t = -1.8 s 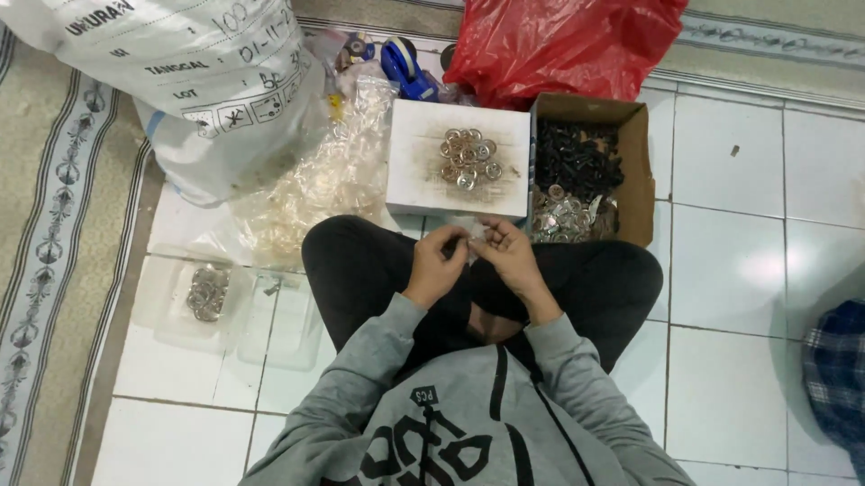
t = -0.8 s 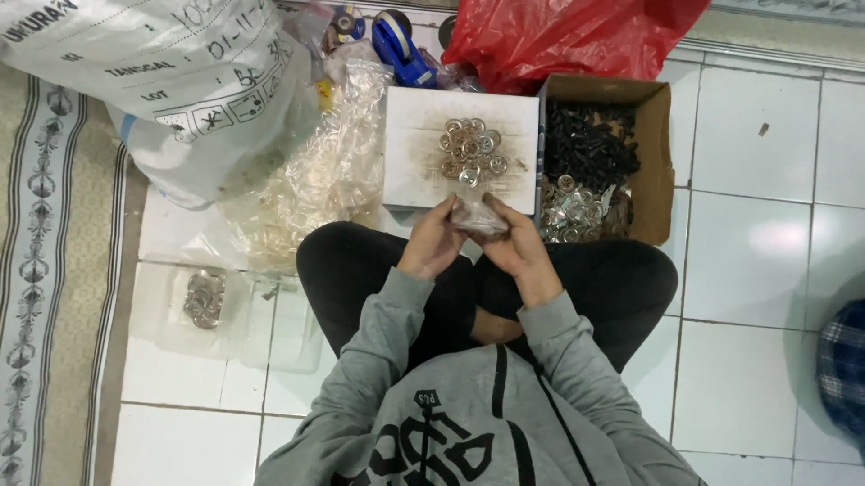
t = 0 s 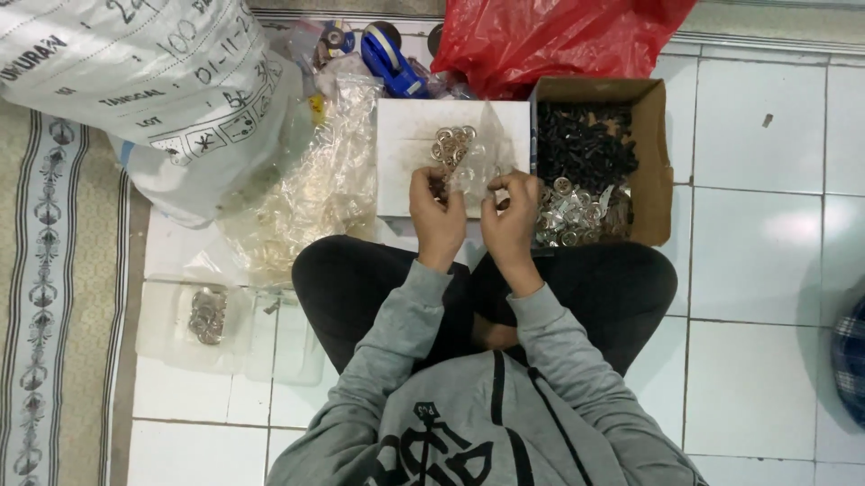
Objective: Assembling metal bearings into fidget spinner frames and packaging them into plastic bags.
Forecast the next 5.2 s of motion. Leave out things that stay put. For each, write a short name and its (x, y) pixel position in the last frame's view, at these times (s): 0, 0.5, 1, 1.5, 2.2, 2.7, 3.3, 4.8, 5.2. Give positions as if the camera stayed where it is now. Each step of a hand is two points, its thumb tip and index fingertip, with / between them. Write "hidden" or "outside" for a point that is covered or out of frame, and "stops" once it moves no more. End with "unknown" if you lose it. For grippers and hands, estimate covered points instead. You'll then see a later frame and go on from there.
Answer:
small clear plastic bag: (481, 165) (471, 189) (472, 181) (471, 178) (467, 180) (461, 166) (437, 151) stops
bunch of metal bearing rings: (459, 151) (459, 151) (459, 151) (459, 151) (459, 151) (459, 151) (457, 170) (450, 161) (449, 162)
left hand: (450, 189)/(446, 173) (456, 193)/(465, 195) (470, 196)/(449, 168) (467, 194)/(467, 188) (454, 201)/(441, 181) (448, 175)/(454, 165) (424, 157)/(423, 144) (436, 162)/(427, 146) (433, 158)/(423, 149)
right hand: (491, 196)/(494, 186) (491, 199)/(497, 174) (471, 209)/(482, 154) (489, 201)/(488, 200) (491, 188)/(504, 158) (471, 172)/(474, 135) (446, 168)/(447, 141) (456, 144)/(462, 133) (453, 140)/(457, 130)

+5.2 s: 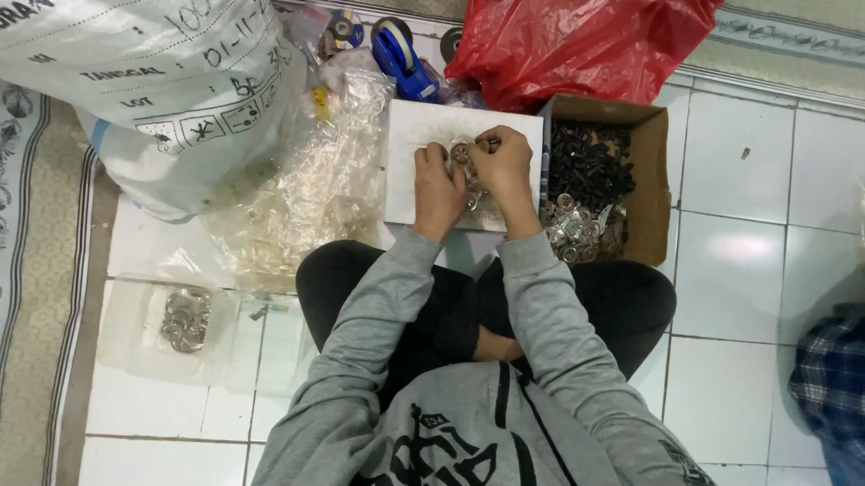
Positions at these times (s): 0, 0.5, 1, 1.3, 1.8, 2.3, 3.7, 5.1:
bunch of metal bearing rings: (468, 173) (464, 162) (468, 166) (471, 162) (477, 183) stops
left hand: (455, 168)/(445, 157) (457, 172)/(457, 163) (452, 169)/(453, 162) (458, 166)/(460, 159) (440, 145)/(441, 145) (440, 153)/(438, 150) (443, 143)/(443, 143) (442, 154)/(442, 150)
right hand: (476, 151)/(479, 141) (468, 153)/(476, 145) (473, 159)/(484, 143) (471, 169)/(476, 160) (486, 146)/(497, 127) (470, 179)/(467, 159) (464, 155)/(461, 135) (473, 140)/(468, 124)

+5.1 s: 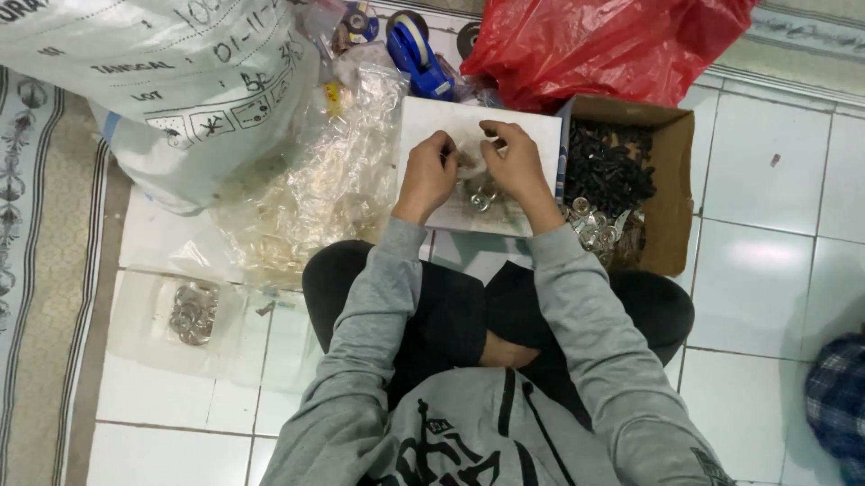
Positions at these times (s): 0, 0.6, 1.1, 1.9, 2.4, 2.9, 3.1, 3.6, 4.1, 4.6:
small clear plastic bag: (466, 162) (465, 164) (461, 167) (473, 158) (460, 168) (466, 171) (466, 163) (463, 165) (473, 183) (516, 184)
bunch of metal bearing rings: (480, 190) (480, 190) (487, 182) (473, 181) (467, 189) (468, 191) (470, 188) (464, 183) (483, 201) (526, 201)
left hand: (453, 155)/(453, 150) (456, 162)/(452, 151) (457, 161)/(450, 154) (461, 160)/(462, 152) (446, 161)/(445, 149) (448, 160)/(447, 149) (447, 160)/(446, 148) (448, 157)/(448, 147) (454, 179)/(456, 156) (511, 186)/(508, 164)
right hand: (486, 141)/(481, 124) (493, 173)/(534, 152) (477, 197)/(491, 185) (475, 156)/(487, 130) (484, 192)/(475, 174) (480, 192)/(490, 176) (488, 167)/(501, 161) (474, 145)/(473, 137) (472, 185)/(477, 176) (530, 168)/(529, 167)

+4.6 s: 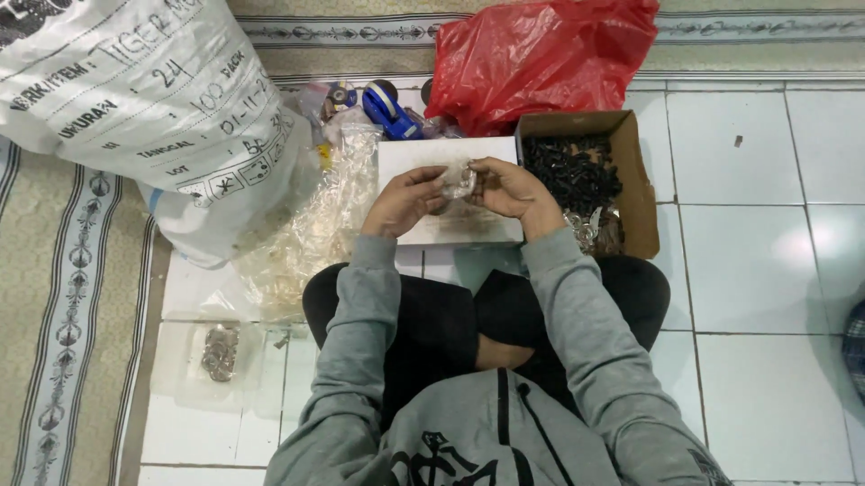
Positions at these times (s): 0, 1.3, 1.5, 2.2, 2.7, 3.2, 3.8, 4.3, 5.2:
small clear plastic bag: (457, 182) (455, 205) (464, 222) (437, 186) (453, 193) (459, 199) (453, 199) (446, 193) (442, 187)
bunch of metal bearing rings: (457, 189) (449, 220) (465, 245) (433, 168) (454, 175) (462, 180) (451, 178) (441, 176) (436, 175)
left hand: (449, 183)/(450, 169) (434, 188)/(440, 177) (443, 204)/(450, 186) (452, 219)/(449, 203) (448, 209)/(442, 174) (462, 175)/(454, 166) (445, 167)/(443, 133) (447, 233)/(448, 234) (429, 196)/(442, 193)
right hand: (465, 167)/(465, 167) (463, 195)/(463, 187) (471, 192)/(466, 186) (466, 227)/(460, 221) (463, 229)/(457, 219) (475, 232)/(467, 220) (478, 227)/(469, 214) (472, 218)/(469, 217) (471, 184)/(460, 180)

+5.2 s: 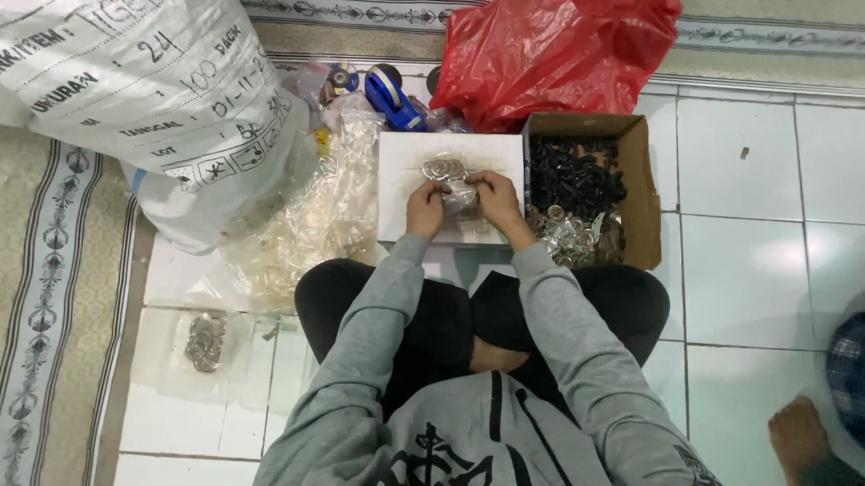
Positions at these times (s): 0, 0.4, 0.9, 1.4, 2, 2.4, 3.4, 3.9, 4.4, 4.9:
strip of clear tape: hidden hidden hidden hidden hidden hidden (418, 104) (428, 111) (444, 117) (452, 165)
left hand: (436, 194)/(449, 191) (450, 195)/(443, 188) (439, 176)/(434, 181) (451, 184)/(442, 156) (476, 211)/(464, 175) (482, 212)/(469, 177) (478, 210)/(466, 179) (480, 210)/(469, 180) stops
right hand: (479, 183)/(468, 178) (465, 188)/(469, 180) (465, 174)/(471, 169) (455, 183)/(457, 157) (474, 168)/(471, 143) (427, 106)/(425, 100) (420, 115)/(422, 114) (421, 122)/(429, 111) (455, 116)/(456, 111) (456, 169)/(457, 165)

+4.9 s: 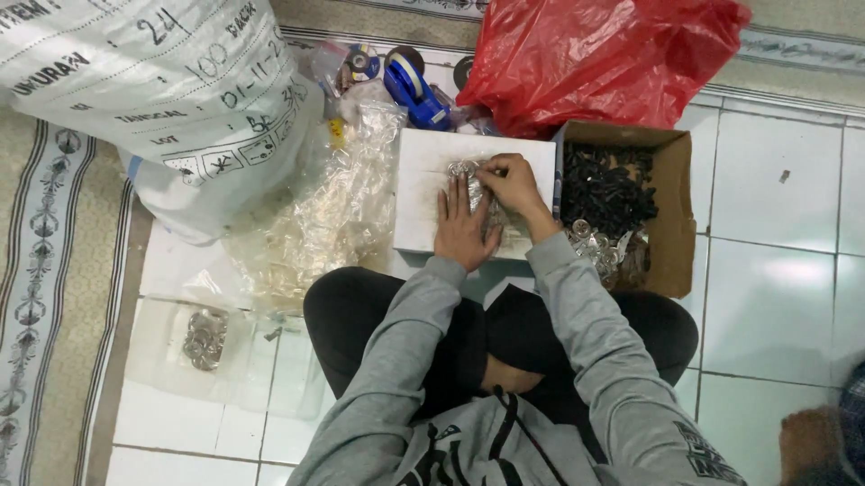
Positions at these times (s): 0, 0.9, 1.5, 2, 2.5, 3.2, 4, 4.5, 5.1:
small clear plastic bag: (469, 185) (474, 188) (490, 193) (492, 216) (491, 226) (486, 219) (495, 223) (493, 212) (484, 212)
bunch of metal bearing rings: (468, 177) (472, 180) (492, 187) (493, 211) (493, 227) (486, 219) (495, 223) (492, 210) (484, 212)
left hand: (503, 227)/(491, 188) (504, 230)/(492, 187) (473, 175)/(472, 164) (492, 215)/(489, 198) (491, 220)/(479, 198) (468, 194)/(464, 205) (491, 222)/(495, 197) (473, 193)/(472, 190) (458, 204)/(458, 209)
right hand: (475, 175)/(477, 171) (481, 176)/(498, 145) (518, 194)/(522, 182) (511, 216)/(516, 212) (501, 206)/(502, 206) (503, 202)/(502, 213) (493, 242)/(498, 204) (507, 231)/(519, 214) (498, 206)/(504, 206)

